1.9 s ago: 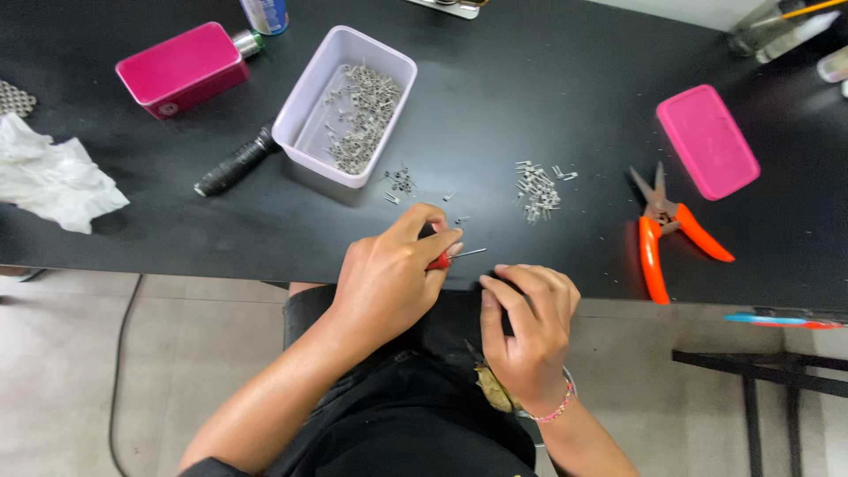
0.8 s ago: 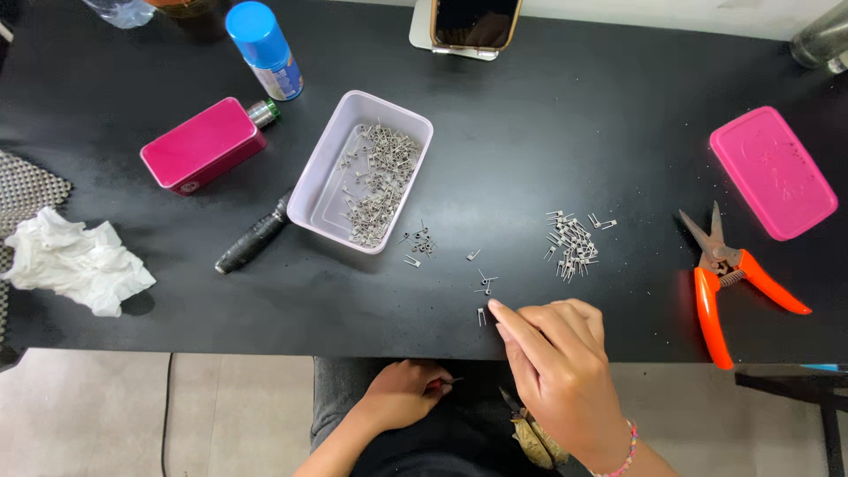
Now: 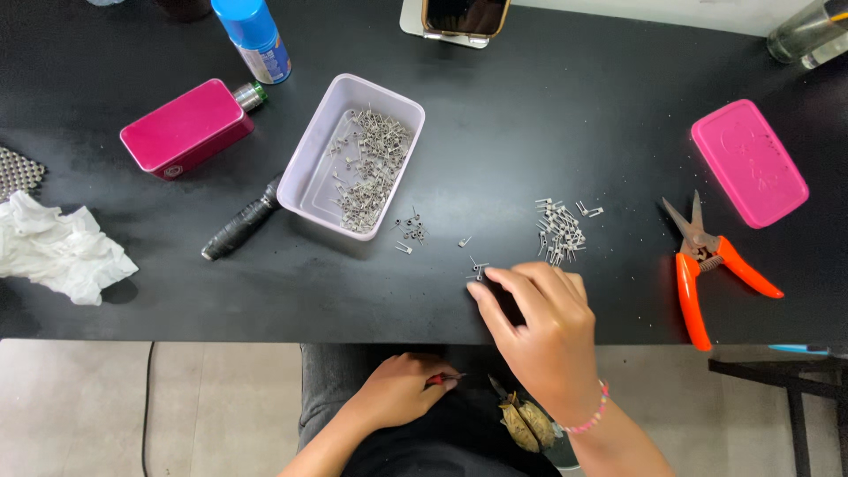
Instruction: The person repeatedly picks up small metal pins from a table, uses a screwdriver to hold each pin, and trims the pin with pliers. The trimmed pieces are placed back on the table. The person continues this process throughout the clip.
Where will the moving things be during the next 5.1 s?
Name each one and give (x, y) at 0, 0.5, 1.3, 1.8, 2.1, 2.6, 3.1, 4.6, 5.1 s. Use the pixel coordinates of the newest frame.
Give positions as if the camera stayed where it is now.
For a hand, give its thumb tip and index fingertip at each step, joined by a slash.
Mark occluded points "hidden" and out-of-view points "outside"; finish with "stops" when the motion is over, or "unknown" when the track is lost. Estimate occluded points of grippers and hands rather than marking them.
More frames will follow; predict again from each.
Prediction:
red and black screwdriver: (437, 379) (473, 379) (484, 406) (485, 378) (479, 376) (474, 375) (466, 371) (486, 397) (486, 392)
pliers with yellowish wrapped handles: (521, 417) (521, 417) (521, 417) (512, 421) (557, 440) (549, 435) (544, 433) stops
small coiled metal pin: (477, 277) (498, 368) (511, 402) (509, 371) (508, 365) (503, 361) (495, 356) (519, 380) (512, 375)
left hand: (451, 385)/(461, 378) (459, 391)/(460, 380) (506, 407)/(491, 397) (504, 369)/(500, 386) (497, 371)/(501, 384) (492, 371)/(496, 373) (468, 374)/(506, 363) (497, 393)/(514, 394) (493, 390)/(514, 384)
right hand: (475, 286)/(489, 279) (503, 368)/(491, 363) (531, 409)/(507, 398) (498, 434)/(505, 387) (567, 447)/(564, 416) (542, 436)/(554, 427) (536, 433)/(551, 427) (568, 441)/(565, 432) (558, 442)/(564, 430)

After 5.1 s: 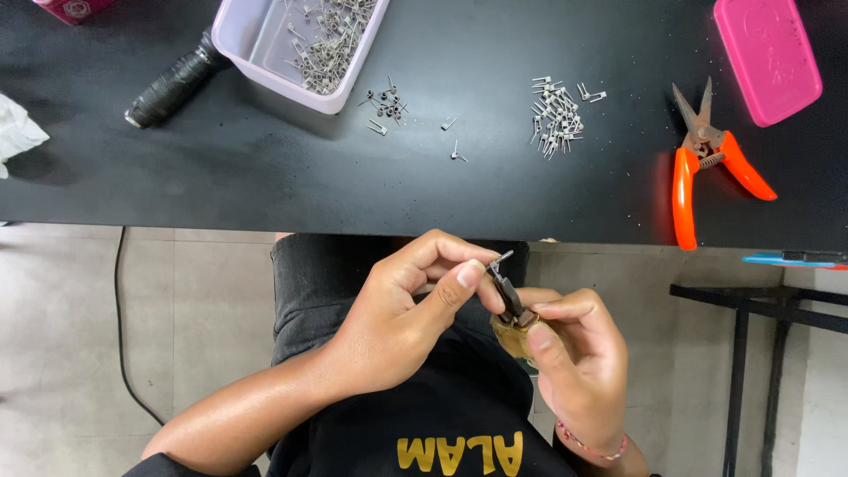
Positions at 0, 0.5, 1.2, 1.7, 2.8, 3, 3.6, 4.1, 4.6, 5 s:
red and black screwdriver: (466, 274) (464, 271) (469, 260) (469, 259) (475, 279) (468, 276) (468, 268) (486, 269) (485, 272) (497, 271)
pliers with yellowish wrapped handles: (519, 326) (530, 327) (532, 329) (534, 331) (542, 326) (543, 322) (543, 323) stops
small coiled metal pin: (494, 265) (500, 263) (500, 252) (494, 254) (511, 272) (507, 266) (506, 261) (514, 263) (513, 265) (522, 266)
left hand: (475, 269)/(497, 267) (476, 263)/(501, 259) (490, 262)/(490, 231) (492, 260)/(494, 239) (475, 275)/(506, 266) (483, 267)/(513, 263) (504, 282)/(505, 251) (504, 283)/(496, 248) (492, 260)/(516, 266) (512, 283)/(507, 266)
right hand: (537, 330)/(544, 319) (528, 336)/(547, 322) (523, 338)/(547, 335) (530, 341)/(553, 337) (537, 333)/(559, 328) (539, 328)/(558, 325) (539, 332)/(559, 327) (541, 331)/(559, 324) (541, 331)/(560, 325) (547, 331)/(565, 328)

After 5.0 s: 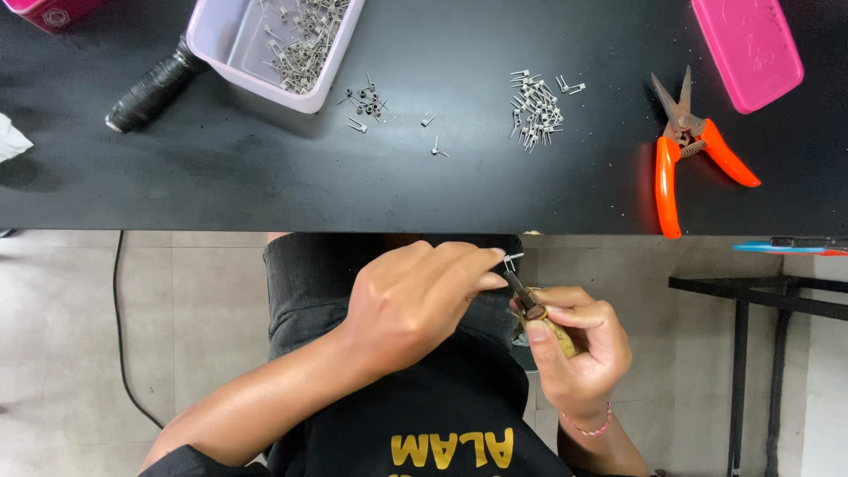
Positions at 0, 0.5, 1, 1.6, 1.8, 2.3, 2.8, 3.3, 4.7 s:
red and black screwdriver: (480, 265) (465, 269) (456, 273) (470, 282) (448, 297) (471, 336) (456, 331) (450, 339) (417, 297)
pliers with yellowish wrapped handles: (538, 318) (536, 319) (540, 332) (541, 348) (542, 348) (544, 356) (524, 369) (532, 359) (507, 347)
small coiled metal pin: (507, 260) (500, 261) (504, 272) (508, 287) (500, 292) (488, 353) (467, 345) (466, 352) (483, 299)
left hand: (494, 276)/(490, 260) (481, 253)/(508, 275) (495, 269)/(493, 270) (479, 277)/(496, 280) (485, 295)/(485, 287) (490, 345)/(483, 339) (464, 332)/(460, 336) (456, 338)/(462, 346) (474, 295)/(473, 307)
right hand: (535, 324)/(553, 321) (532, 329)/(553, 325) (537, 340)/(555, 337) (549, 359)/(562, 350) (549, 356)/(559, 350) (548, 371)/(554, 347) (520, 384)/(531, 369) (533, 379)/(549, 360) (521, 373)/(534, 355)

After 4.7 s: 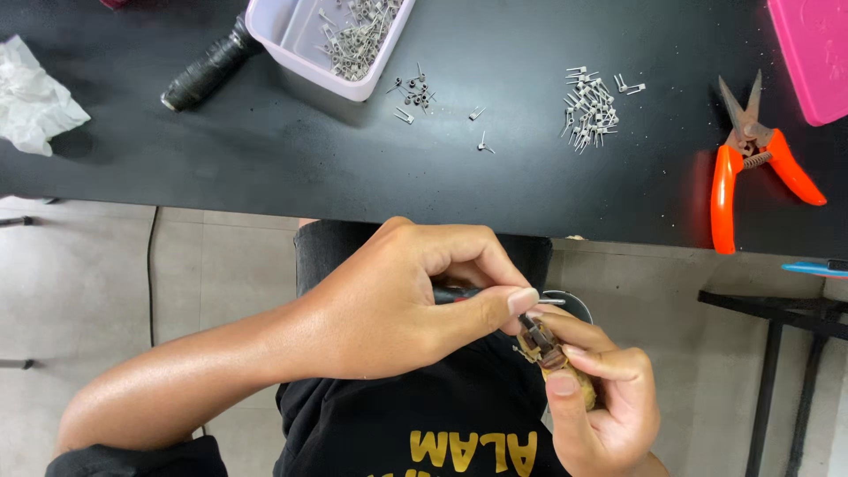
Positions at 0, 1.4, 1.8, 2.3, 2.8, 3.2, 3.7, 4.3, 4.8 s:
red and black screwdriver: (469, 295) (478, 307) (474, 313) (463, 340) (473, 332) (474, 344) (483, 345) (477, 335) (473, 338)
pliers with yellowish wrapped handles: (549, 352) (559, 353) (551, 369) (581, 406) (573, 458) (576, 448) (581, 419) (578, 399) (572, 396)
small coiled metal pin: (531, 302) (544, 301) (542, 323) (500, 404) (503, 390) (521, 388) (519, 382) (517, 374) (521, 364)
left hand: (530, 299)/(527, 310) (538, 300)/(529, 309) (532, 309)/(519, 324) (500, 394)/(521, 372) (499, 392)/(482, 374) (518, 402)/(526, 376) (510, 391)/(520, 387) (508, 385)/(528, 368) (496, 379)/(518, 376)
right hand: (562, 380)/(576, 363) (567, 373)/(585, 360) (584, 378)/(581, 367) (587, 471)/(587, 340) (525, 418)/(578, 448) (541, 408)/(590, 430) (557, 415)/(579, 399) (530, 388)/(561, 379) (536, 396)/(553, 374)

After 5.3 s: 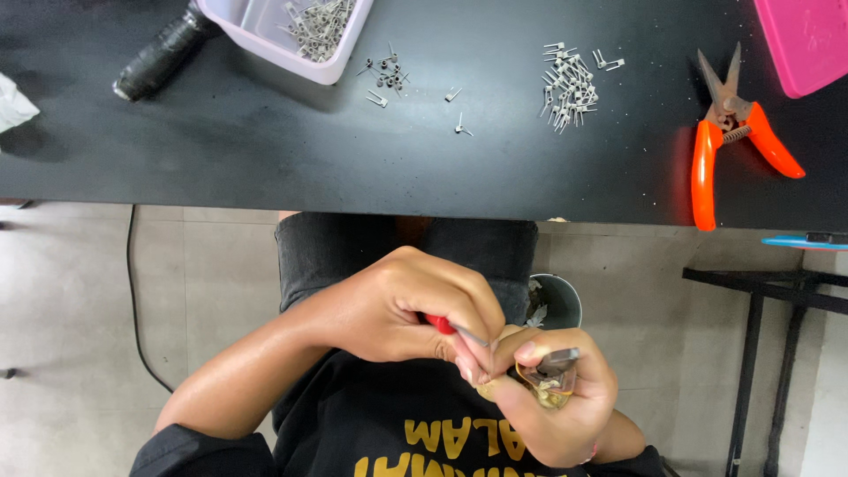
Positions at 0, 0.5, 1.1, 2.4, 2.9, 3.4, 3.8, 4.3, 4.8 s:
red and black screwdriver: (443, 322) (438, 301) (476, 236) (526, 177) (513, 166) (472, 172) (431, 279) (443, 275) (441, 273)
pliers with yellowish wrapped handles: (547, 378) (521, 334) (505, 308) stops
orange-handled cutters: (730, 118) (730, 118) (734, 112) (572, 235) (645, 225) (728, 132) stops
small coiled metal pin: (501, 336) (505, 325) (554, 234) (592, 165) (575, 165) (498, 173) (533, 101) stops
left hand: (475, 369)/(488, 363) (502, 330)/(507, 310) (540, 235)/(544, 235) (582, 153)/(586, 162) (567, 145)/(572, 151) (489, 172)/(504, 156) (468, 263)/(500, 243) (480, 273)/(506, 266) (477, 272)/(500, 266)
right hand: (497, 373)/(528, 360) (486, 298)/(493, 284) (679, 142)/(772, 91) (584, 276)/(603, 203) (670, 254)/(697, 182) (685, 154)/(732, 96) (544, 185)/(527, 161) (531, 204)/(514, 181) (542, 137)/(523, 113)

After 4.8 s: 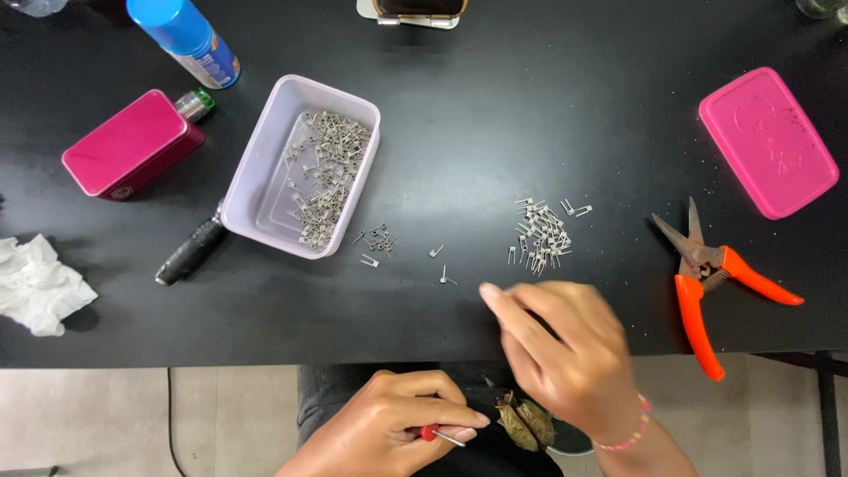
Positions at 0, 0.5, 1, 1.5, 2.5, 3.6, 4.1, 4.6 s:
red and black screwdriver: (429, 432) (387, 406) (444, 457) (455, 462) (464, 473) (463, 420) (451, 417) (456, 408)
pliers with yellowish wrapped handles: (521, 417) (521, 417) (521, 417) (521, 417) (521, 417) (528, 427) (552, 454) (544, 459)
small coiled metal pin: (444, 278) (456, 322) (507, 413) (499, 447) (539, 431) (500, 406) (500, 381) (496, 380)
left hand: (465, 428)/(486, 425) (435, 404)/(436, 391) (458, 468)/(463, 458) (487, 464)/(473, 457) (482, 476)/(486, 469) (487, 412)/(496, 429) (476, 410)/(483, 408) (475, 402)/(482, 404)
right hand: (511, 305)/(491, 284) (455, 333)/(455, 342) (513, 434)/(506, 419) (507, 453)/(520, 453) (528, 454)/(565, 446) (516, 445)/(512, 402) (547, 465)/(561, 450) (530, 472)/(548, 464)

